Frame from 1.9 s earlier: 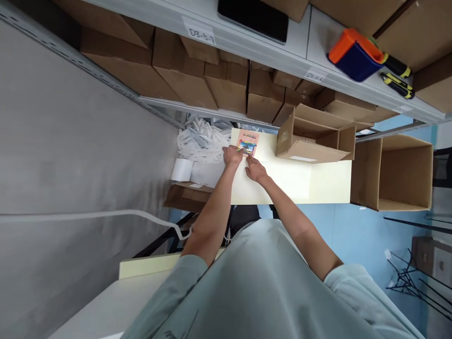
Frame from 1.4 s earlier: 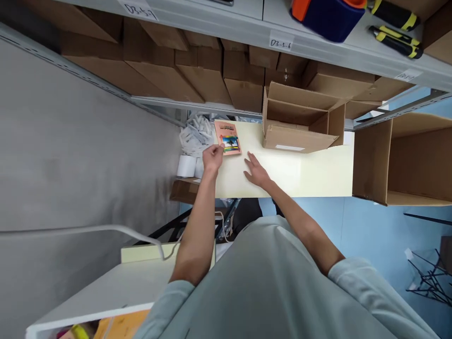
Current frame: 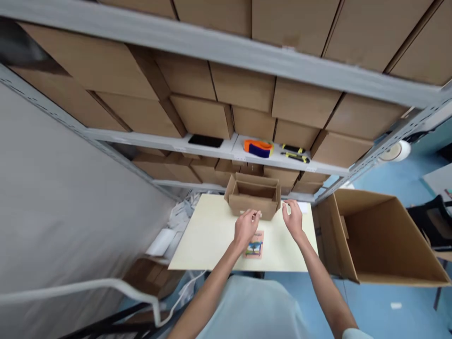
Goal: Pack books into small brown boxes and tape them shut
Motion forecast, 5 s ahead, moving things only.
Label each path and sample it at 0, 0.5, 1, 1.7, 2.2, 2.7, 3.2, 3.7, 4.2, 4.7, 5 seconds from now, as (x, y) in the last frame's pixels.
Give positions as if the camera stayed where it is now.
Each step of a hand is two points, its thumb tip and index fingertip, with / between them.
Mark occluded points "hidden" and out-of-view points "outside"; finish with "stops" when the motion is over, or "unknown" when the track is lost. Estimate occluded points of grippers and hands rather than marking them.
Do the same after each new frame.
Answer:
small pink book: (255, 245) (255, 245) (255, 245) (253, 241) (256, 240) (257, 242) (266, 241) (267, 240) (254, 241) (249, 239) (249, 239)
yellow and black utility knife: (296, 157) (289, 156) (305, 195) (261, 238) (275, 242) (272, 243) (281, 245) (281, 244) (265, 246) (248, 241) (247, 241)
translucent white wrapping sheet: hidden hidden hidden hidden hidden hidden hidden (272, 236) (253, 238) (251, 238) (247, 239)
left hand: (258, 214)/(260, 218) (287, 170)/(291, 166) (269, 215)/(273, 213) (248, 243)/(247, 244) (253, 251)/(253, 244) (253, 251)/(253, 243) (267, 251)/(268, 243) (277, 250)/(274, 242) unknown
right hand: (284, 206)/(281, 203) (296, 161)/(294, 156) (301, 201)/(303, 197) (257, 242)/(261, 241) (270, 245)/(273, 244) (269, 246)/(270, 249) (274, 244)/(277, 245) (272, 241)/(276, 245) (255, 243)/(259, 248) (242, 234)/(243, 244) (242, 235)/(242, 244)

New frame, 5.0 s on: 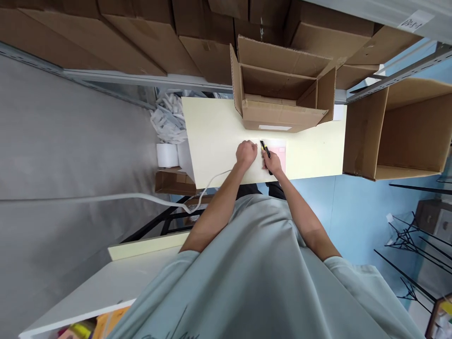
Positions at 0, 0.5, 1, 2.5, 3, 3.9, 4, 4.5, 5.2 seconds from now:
yellow and black utility knife: (266, 154) (265, 149) (264, 154) (381, 95) outside outside stops
translucent white wrapping sheet: (272, 155) (273, 156) (273, 157) (305, 167) (298, 158) (293, 152) (281, 156) (275, 158) (275, 162)
left hand: (255, 145)/(255, 148) (257, 142)/(253, 145) (257, 141)/(252, 145) (370, 107)/(369, 115) (421, 14)/outside (268, 166)/(267, 160) (268, 165)/(267, 161) (270, 165)/(267, 161) (263, 167)/(257, 165)
right hand: (261, 149)/(263, 158) (260, 146)/(262, 154) (260, 155)/(262, 162) (368, 109)/(371, 90) outside (292, 158)/(291, 158) (285, 158)/(288, 157) (280, 159)/(282, 159) (281, 166)/(284, 158)

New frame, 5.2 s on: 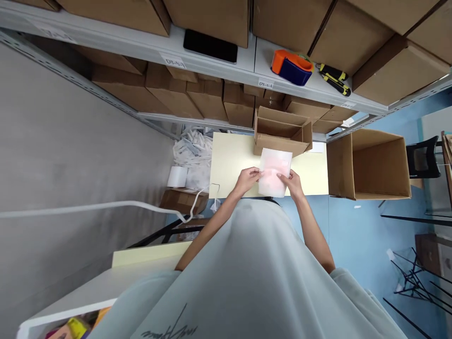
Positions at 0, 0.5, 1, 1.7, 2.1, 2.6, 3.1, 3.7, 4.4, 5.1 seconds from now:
small pink book: (274, 172) (271, 165) (275, 170) (283, 170) (292, 171) (304, 164) (328, 146) (314, 137) (279, 170) (281, 167)
small brown cardboard box: (282, 133) (282, 133) (282, 133) (282, 133) (282, 133) (282, 133) (282, 133) (281, 154) (279, 171) (278, 170)
translucent white wrapping sheet: (274, 172) (271, 163) (274, 169) (281, 171) (291, 175) (299, 165) (324, 145) (310, 138) (278, 170) (279, 168)
left hand: (267, 173)/(262, 174) (273, 171)/(272, 171) (263, 168)/(259, 162) (271, 175)/(266, 173) (279, 171)/(277, 172) (293, 167)/(282, 160) (288, 145)/(286, 138) (276, 165)/(279, 167) (273, 185)/(274, 182) (259, 186)/(257, 175)
right hand: (278, 173)/(280, 171) (269, 175)/(271, 167) (280, 176)/(279, 169) (285, 173)/(284, 173) (297, 172)/(294, 170) (305, 167)/(305, 168) (328, 151)/(325, 151) (320, 143)/(313, 141) (290, 169)/(283, 168) (304, 178)/(301, 170)

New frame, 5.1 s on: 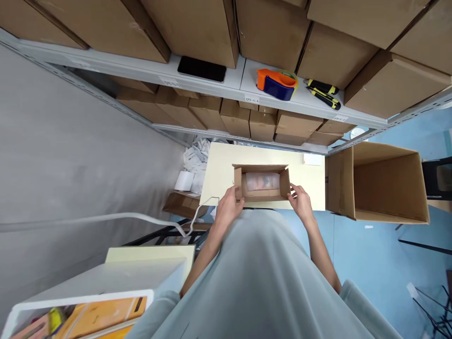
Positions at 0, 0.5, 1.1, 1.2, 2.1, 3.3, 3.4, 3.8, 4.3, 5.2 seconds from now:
orange and blue tape dispenser: (277, 84) (277, 84) (277, 84) (277, 84) (277, 84) (270, 81) (270, 82) (259, 156) (260, 183) (262, 209)
left hand: (241, 199)/(241, 188) (249, 213)/(245, 190) (241, 192)/(235, 164) (240, 191)/(240, 170) (246, 183)/(249, 178) (253, 127)/(260, 122) (250, 135)/(257, 129) (248, 177)/(248, 171) (236, 201)/(235, 189) (224, 207)/(229, 211)
right hand: (290, 194)/(287, 185) (274, 207)/(273, 193) (281, 182)/(284, 163) (282, 182)/(283, 170) (284, 184)/(285, 181) (277, 91)/(280, 83) (275, 95)/(279, 87) (252, 174)/(254, 165) (248, 201)/(252, 194) (264, 225)/(271, 220)

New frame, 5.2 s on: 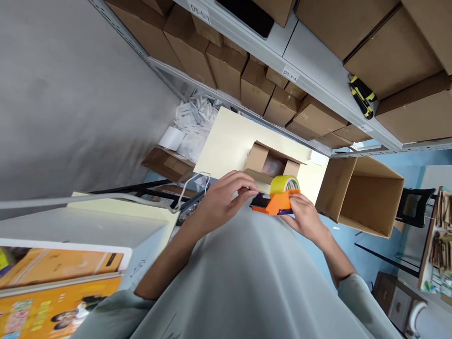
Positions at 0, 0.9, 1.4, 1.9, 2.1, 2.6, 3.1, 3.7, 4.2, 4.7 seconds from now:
orange and blue tape dispenser: (277, 198) (289, 166) (282, 172) (276, 170) (273, 171) (275, 171) (276, 171) (290, 175) (321, 193) (303, 186)
left hand: (254, 189)/(253, 194) (249, 156)/(247, 160) (247, 155)/(243, 159) (243, 151)/(240, 153) (242, 151)/(240, 154) (246, 158)/(244, 154) (256, 167)/(257, 149) (265, 183)/(264, 154) (269, 183)/(261, 153) (270, 182)/(262, 153)
right hand: (277, 214)/(283, 210) (291, 173)/(296, 175) (282, 176)/(287, 181) (274, 174)/(282, 181) (270, 175)/(279, 180) (268, 176)/(279, 181) (270, 177)/(280, 183) (290, 180)/(294, 184) (327, 196)/(328, 198) (294, 188)/(295, 188)

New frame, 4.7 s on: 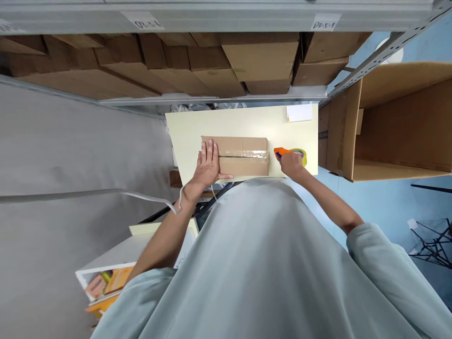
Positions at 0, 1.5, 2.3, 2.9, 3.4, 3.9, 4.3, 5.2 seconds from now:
small brown cardboard box: (235, 156) (225, 161) (234, 152) (230, 154) (233, 154) (222, 149) (216, 137) (186, 156)
orange and blue tape dispenser: (290, 156) outside outside outside outside outside outside outside
left hand: (237, 173)/(216, 143) (199, 126)/(180, 104) (230, 154)/(204, 145) (218, 146)/(202, 141) (210, 145)/(211, 140) (207, 157)/(201, 142) (203, 155)/(200, 148) (143, 76)/(119, 36)
right hand: (272, 166)/(277, 164) outside (249, 151)/(270, 141) (244, 151)/(265, 135) (259, 146)/(278, 137) (257, 155)/(265, 146) (254, 159)/(254, 156) outside

